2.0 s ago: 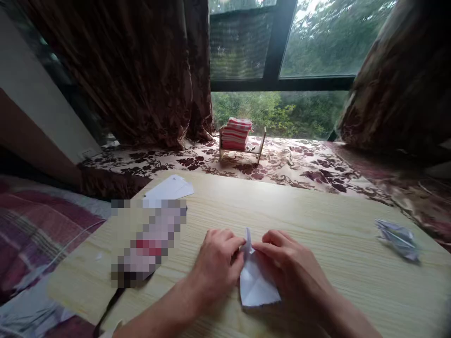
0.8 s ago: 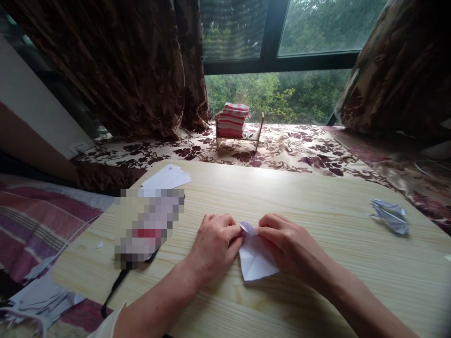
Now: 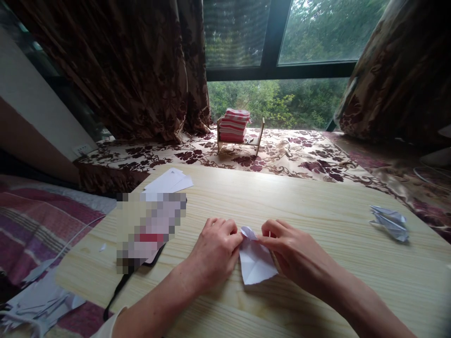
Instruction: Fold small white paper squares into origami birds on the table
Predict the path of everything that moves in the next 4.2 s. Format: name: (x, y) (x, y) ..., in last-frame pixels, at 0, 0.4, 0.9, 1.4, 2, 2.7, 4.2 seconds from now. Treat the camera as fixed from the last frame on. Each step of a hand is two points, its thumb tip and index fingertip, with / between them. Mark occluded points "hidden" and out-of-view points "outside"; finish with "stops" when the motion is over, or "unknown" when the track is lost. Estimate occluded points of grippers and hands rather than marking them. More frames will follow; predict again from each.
left hand: (239, 244)/(240, 248) (238, 245)/(240, 247) (237, 248)/(245, 243) (240, 264)/(250, 247) (245, 263)/(258, 247) (249, 262)/(256, 243) (251, 266)/(255, 244)
right hand: (273, 247)/(257, 254) (269, 248)/(256, 254) (266, 249)/(255, 250) (267, 252)/(253, 248) (276, 249)/(248, 242) (274, 242)/(248, 231) (249, 232)/(253, 240)

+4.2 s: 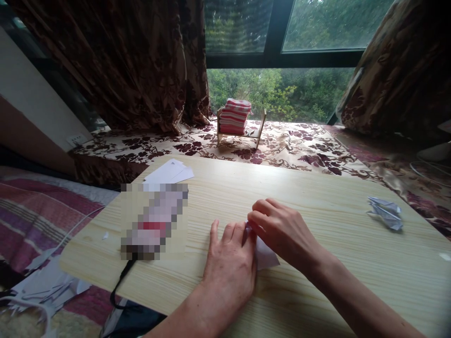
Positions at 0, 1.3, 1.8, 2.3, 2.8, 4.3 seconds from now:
right hand: (252, 221)/(256, 228) (259, 226)/(256, 230) (261, 226)/(261, 228) (256, 221)/(261, 230) (259, 226)/(259, 230) (265, 227)/(260, 224)

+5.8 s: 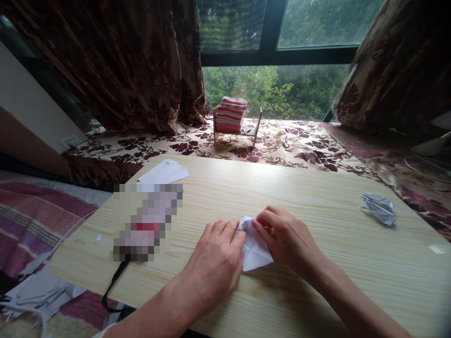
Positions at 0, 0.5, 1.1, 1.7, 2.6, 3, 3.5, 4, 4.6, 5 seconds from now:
left hand: (241, 251)/(248, 238) (233, 250)/(246, 243) (231, 248)/(244, 244) (246, 227)/(248, 222) (245, 232)/(250, 229) (245, 233)/(250, 231) (246, 235)/(253, 229) (241, 232)/(245, 225) (241, 229)/(238, 231) (240, 230)/(238, 232)
right hand: (254, 222)/(259, 230) (252, 233)/(256, 231) (245, 232)/(259, 237) (254, 231)/(255, 225) (261, 230)/(255, 233) (264, 231)/(257, 236) (270, 230)/(257, 237) (270, 233)/(261, 243) (254, 224)/(253, 223) (253, 225)/(248, 222)

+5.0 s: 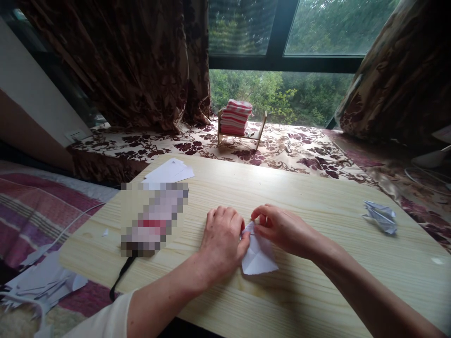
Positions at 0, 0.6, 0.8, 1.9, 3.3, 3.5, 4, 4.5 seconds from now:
white origami paper: (257, 251) (254, 252) (250, 250) (268, 230) (276, 224) (279, 224) (276, 228) (273, 231)
left hand: (246, 231)/(243, 232) (250, 238)/(251, 237) (252, 232)/(255, 237) (268, 210)/(269, 207) (270, 215)/(273, 217) (268, 213)/(273, 218) (269, 217)/(275, 217) (268, 217)/(278, 218)
right hand: (258, 226)/(253, 224) (261, 231)/(262, 234) (259, 229)/(261, 233) (279, 216)/(275, 222) (275, 216)/(273, 217) (273, 218)/(272, 220) (274, 217)/(274, 218) (274, 221)/(274, 223)

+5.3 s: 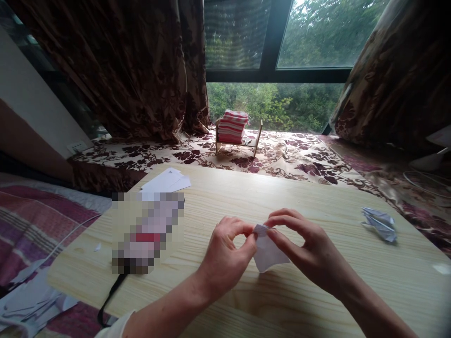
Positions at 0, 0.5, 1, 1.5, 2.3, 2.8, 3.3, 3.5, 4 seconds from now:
white origami paper: (268, 249) (265, 259) (267, 266) (264, 252) (264, 246) (259, 261) (252, 242) (268, 249) (266, 244)
left hand: (256, 234)/(266, 236) (259, 239)/(270, 247) (261, 236)/(271, 241) (248, 230)/(258, 230) (252, 228)/(259, 233) (254, 225)/(257, 234) (245, 216)/(247, 220) (256, 225)/(260, 227) (246, 225)/(244, 235)
right hand: (270, 231)/(265, 233) (262, 235)/(261, 244) (267, 229)/(267, 236) (269, 228)/(267, 235) (273, 220)/(267, 233) (260, 233)/(263, 249) (276, 216)/(266, 223) (264, 226)/(262, 234) (277, 223)/(276, 230)

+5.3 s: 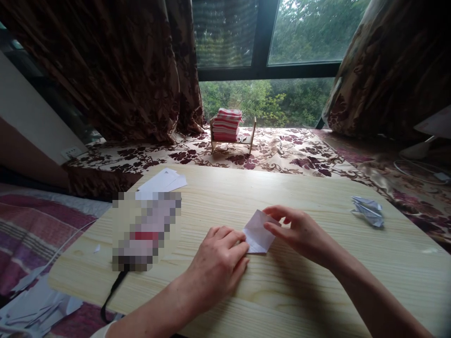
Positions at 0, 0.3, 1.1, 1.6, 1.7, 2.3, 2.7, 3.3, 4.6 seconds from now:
white origami paper: (259, 232) (258, 232) (256, 240) (256, 240) (254, 240) (259, 241) (259, 241) (260, 240) (254, 240)
right hand: (264, 224)/(260, 218) (266, 224)/(259, 218) (262, 237)/(260, 244) (262, 243)/(262, 248) (262, 244)/(263, 247) (285, 248)/(267, 238) (277, 241)/(260, 234) (272, 227)/(275, 226) (255, 229)/(254, 234)

